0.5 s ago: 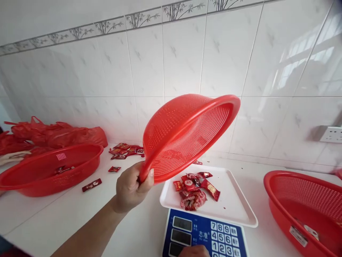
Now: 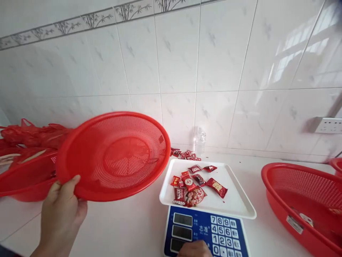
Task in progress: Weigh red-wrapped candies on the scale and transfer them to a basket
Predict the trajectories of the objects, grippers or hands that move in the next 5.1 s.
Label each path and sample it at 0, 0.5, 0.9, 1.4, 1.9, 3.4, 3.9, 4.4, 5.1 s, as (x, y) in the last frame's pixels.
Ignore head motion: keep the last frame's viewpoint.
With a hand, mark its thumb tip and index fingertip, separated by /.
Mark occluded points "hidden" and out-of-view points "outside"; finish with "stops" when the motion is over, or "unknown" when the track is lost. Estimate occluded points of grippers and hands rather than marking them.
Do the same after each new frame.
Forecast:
red perforated plastic basket: (115, 156) (127, 177) (120, 179) stops
bunch of small red-wrapped candies: (207, 178) (207, 178) (207, 178) (207, 178) (207, 178) (195, 171) (191, 173) (162, 177) (167, 192)
left hand: (84, 172)/(81, 172) (99, 196)/(95, 204) (146, 227)/(141, 238) (188, 174)/(193, 174) (186, 170)/(189, 166) (174, 161)/(175, 144) (159, 163)/(165, 146) (173, 163)/(182, 152) (189, 169)/(200, 171)

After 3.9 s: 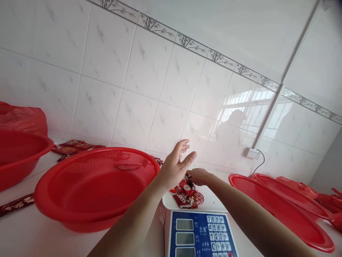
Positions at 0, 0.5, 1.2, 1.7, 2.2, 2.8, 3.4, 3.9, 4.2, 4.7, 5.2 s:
bunch of small red-wrapped candies: (189, 178) (197, 167) (217, 171) (205, 160) (204, 159) (207, 160) (211, 169) (214, 166) (211, 165) (201, 156) (200, 156)
left hand: (195, 154)/(192, 142) (199, 157)/(197, 152) (212, 163)/(214, 168) (196, 152)/(193, 157) (195, 151)/(192, 156) (199, 153)/(195, 157) (202, 159)/(201, 164) (210, 162)/(207, 163) (204, 160)/(203, 163) (193, 147)/(191, 149) (193, 148)/(192, 150)
right hand: (187, 180)/(188, 176) (193, 165)/(189, 162) (207, 174)/(204, 156) (205, 182)/(198, 169) (203, 194)/(195, 191) (200, 187)/(194, 186) (212, 164)/(213, 162) (209, 169)/(204, 164) (206, 172)/(200, 162) (201, 182)/(197, 178) (193, 201)/(192, 205)

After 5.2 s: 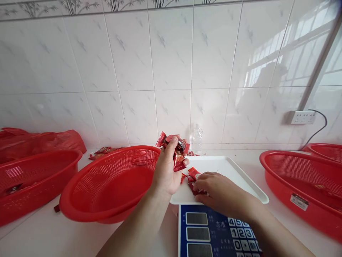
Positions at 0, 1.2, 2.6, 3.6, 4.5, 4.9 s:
bunch of small red-wrapped candies: (175, 151) (181, 153) (184, 152) stops
pile of red patterned candy packets: (194, 182) (211, 183) (206, 182) (205, 183) stops
left hand: (178, 138)/(180, 140) (182, 139)/(186, 141) (185, 138)/(189, 141) stops
right hand: (198, 195)/(198, 199) (174, 199)/(176, 185) (223, 194)/(208, 174) (223, 183)/(211, 167) (220, 173)/(205, 164) (203, 169)/(195, 159)

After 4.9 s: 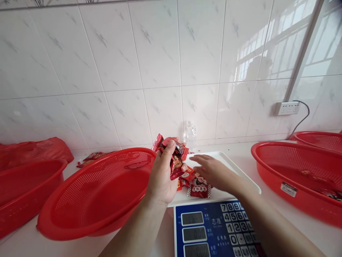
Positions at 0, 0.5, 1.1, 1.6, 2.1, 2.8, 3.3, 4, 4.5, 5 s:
bunch of small red-wrapped candies: (174, 156) (173, 155) (172, 155) (173, 156) (174, 156) (174, 157) (175, 157) (180, 159) stops
pile of red patterned candy packets: (196, 183) (200, 176) (192, 180) (194, 180) (194, 180) (197, 181) (211, 183) stops
left hand: (174, 141)/(180, 143) (170, 140)/(177, 143) (171, 141)/(177, 144) (171, 141)/(178, 143) (173, 142)/(179, 143) (175, 143)/(180, 143) (175, 142)/(180, 143) (183, 145)/(188, 145) (186, 146)/(191, 149) (186, 147)/(191, 149)
right hand: (196, 168)/(188, 159) (177, 198)/(185, 202) (184, 192)/(179, 182) (182, 190)/(180, 180) (181, 186)/(179, 175) (182, 191)/(178, 177) (202, 168)/(196, 153) (206, 168)/(222, 138) (193, 172)/(187, 156) (193, 172)/(187, 157)

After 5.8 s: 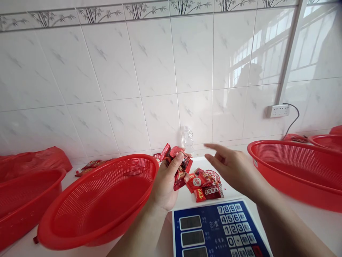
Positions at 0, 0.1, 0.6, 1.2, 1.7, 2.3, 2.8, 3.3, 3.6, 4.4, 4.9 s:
bunch of small red-wrapped candies: (179, 165) (180, 166) (180, 166) (181, 166) (185, 164) (194, 173) (191, 170) (191, 166) (190, 165) (190, 163) (192, 162)
left hand: (183, 153)/(185, 151) (183, 153)/(186, 152) (185, 154)/(187, 152) (186, 154)/(188, 153) (199, 166)/(197, 167) (212, 178)/(209, 177) (189, 158)/(196, 160) (203, 171)/(199, 164) (202, 171)/(199, 162) (198, 166)/(194, 158) (198, 166)/(196, 160)
right hand: (208, 158)/(203, 149) (209, 155)/(205, 143) (207, 156)/(207, 144) (205, 159)/(206, 138) (201, 163)/(196, 149) (203, 164)/(200, 168) (208, 153)/(208, 157) (202, 156)/(199, 155) (198, 162)/(196, 163) (198, 160)/(194, 156) (200, 157)/(194, 152)

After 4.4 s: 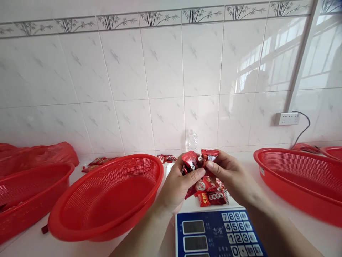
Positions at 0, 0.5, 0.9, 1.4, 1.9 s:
left hand: (205, 168)/(201, 160) (205, 168)/(203, 162) (211, 178)/(201, 162) (184, 155)/(183, 153) (192, 165)/(186, 146)
right hand: (206, 163)/(201, 158) (207, 160)/(201, 155) (200, 167)/(196, 163) (206, 161)/(199, 160) (198, 166)/(197, 166)

